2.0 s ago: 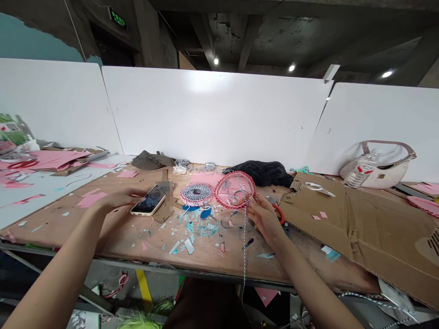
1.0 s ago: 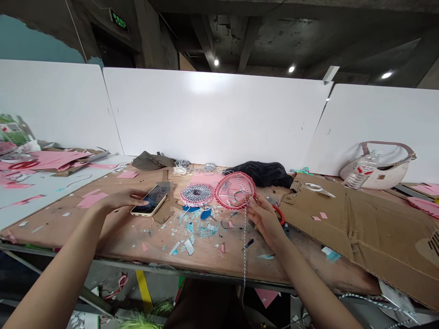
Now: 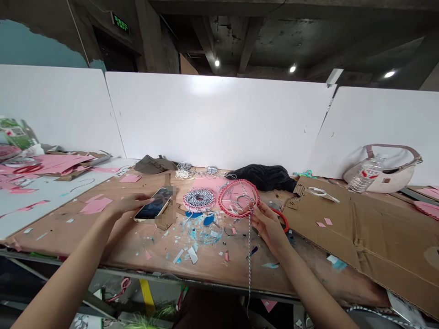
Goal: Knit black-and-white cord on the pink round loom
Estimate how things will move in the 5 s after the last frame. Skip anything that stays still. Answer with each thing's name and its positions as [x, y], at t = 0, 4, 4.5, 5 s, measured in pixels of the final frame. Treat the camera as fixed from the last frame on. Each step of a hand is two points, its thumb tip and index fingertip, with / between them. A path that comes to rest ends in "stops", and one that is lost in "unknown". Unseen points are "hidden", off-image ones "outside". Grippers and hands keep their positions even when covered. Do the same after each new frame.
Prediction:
pink round loom: [238, 198] [226, 195] stops
black-and-white cord: [250, 254] [238, 221] stops
right hand: [253, 205]/[250, 204] [239, 196]/[235, 199] stops

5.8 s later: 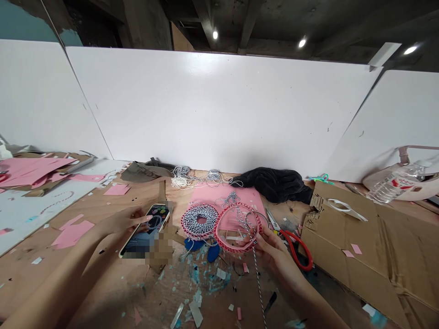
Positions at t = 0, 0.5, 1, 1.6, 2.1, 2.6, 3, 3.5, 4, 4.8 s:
pink round loom: [237, 228] [235, 230] [260, 212] [266, 202] [266, 216] [269, 219] [269, 222] stops
black-and-white cord: [257, 276] [258, 290] [278, 290] [274, 258] [269, 267] [270, 271] [268, 272] stops
right hand: [255, 234]/[251, 232] [255, 237]/[251, 233] [285, 233]/[275, 223] [287, 229]/[280, 226] [279, 240]/[274, 231] [276, 241]/[274, 230] [275, 242]/[271, 230] [274, 244]/[272, 232] [274, 245]/[272, 232] [274, 244]/[273, 228]

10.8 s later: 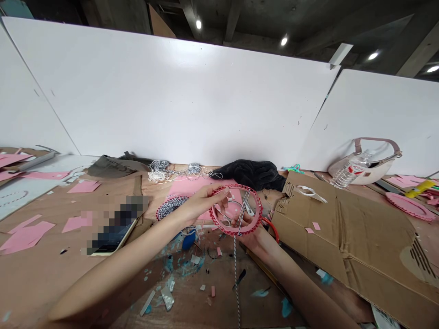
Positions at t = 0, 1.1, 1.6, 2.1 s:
pink round loom: [236, 209] [197, 167] [183, 163] [191, 167]
black-and-white cord: [235, 259] [280, 245] [297, 231] [322, 210]
left hand: [232, 191]/[229, 203] [194, 156]/[192, 163] [179, 153]/[179, 159] [188, 159]/[186, 164]
right hand: [242, 220]/[238, 217] [319, 277]/[310, 290] unknown

